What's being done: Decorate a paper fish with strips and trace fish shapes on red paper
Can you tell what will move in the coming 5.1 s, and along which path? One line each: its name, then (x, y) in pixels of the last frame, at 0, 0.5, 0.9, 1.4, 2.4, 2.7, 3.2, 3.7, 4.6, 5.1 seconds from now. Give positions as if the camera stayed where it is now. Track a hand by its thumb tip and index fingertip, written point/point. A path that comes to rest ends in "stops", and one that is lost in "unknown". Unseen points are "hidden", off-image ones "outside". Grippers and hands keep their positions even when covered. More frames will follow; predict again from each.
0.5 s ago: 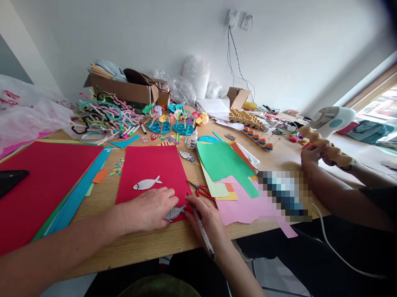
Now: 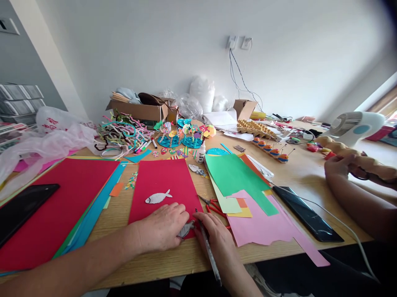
clear pen with black ends: (208, 250) (211, 249) (211, 249) (212, 247) (211, 248) (212, 248) (211, 248) (211, 248) (216, 246) (220, 246)
small patterned paper fish template: (185, 229) (187, 225) (191, 220) (188, 218) (186, 209) (179, 201) (160, 193) (161, 194) (159, 192) (112, 209)
white paper fish template: (158, 198) (158, 198) (158, 198) (158, 198) (158, 198) (160, 198) (163, 197) (163, 198) (158, 197) (111, 214)
left hand: (179, 237)/(184, 228) (181, 235)/(185, 226) (181, 233)/(188, 224) (179, 226)/(186, 221) (177, 216)/(184, 211) (174, 200)/(176, 200) (155, 199)/(162, 189) (158, 198)/(159, 197) (155, 196)/(161, 189) (110, 214)/(118, 206)
right hand: (200, 226)/(192, 215) (201, 226)/(194, 217) (202, 225)/(195, 215) (202, 226)/(196, 215) (202, 226)/(197, 214) (202, 226)/(197, 214) (202, 225)/(196, 215) (202, 225)/(196, 214) (207, 222)/(201, 211) (206, 222)/(202, 211)

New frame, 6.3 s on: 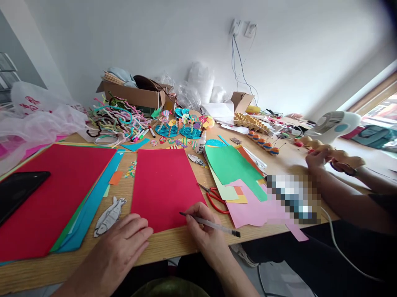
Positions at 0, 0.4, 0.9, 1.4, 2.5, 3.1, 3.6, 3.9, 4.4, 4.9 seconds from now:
clear pen with black ends: (210, 224) (207, 224) (202, 228) (201, 227) (204, 229) (207, 228) (201, 227) (203, 227) (205, 227) (201, 226)
left hand: (142, 233)/(155, 232) (167, 243)/(179, 230) (171, 247)/(180, 227) (170, 246)/(178, 227) (172, 247)/(175, 229) stops

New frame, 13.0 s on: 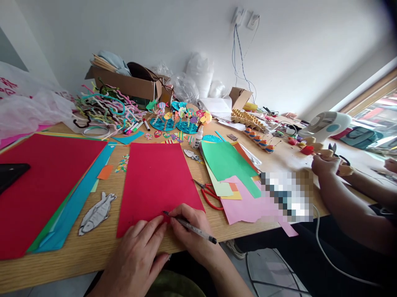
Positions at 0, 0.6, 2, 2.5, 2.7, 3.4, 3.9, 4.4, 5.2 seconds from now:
clear pen with black ends: (190, 227) (191, 227) (199, 223) (215, 224) (221, 223) (203, 229) stops
left hand: (162, 246)/(169, 222) (162, 246)/(169, 223) (164, 245)/(168, 224) (163, 243)/(169, 224) (163, 246)/(168, 224) (172, 236)/(178, 220) stops
right hand: (174, 219)/(169, 220) (175, 219)/(169, 221) (180, 217)/(177, 219) (195, 214)/(192, 216) (200, 212)/(199, 214) (188, 218)/(183, 217) (186, 218)/(180, 216) stops

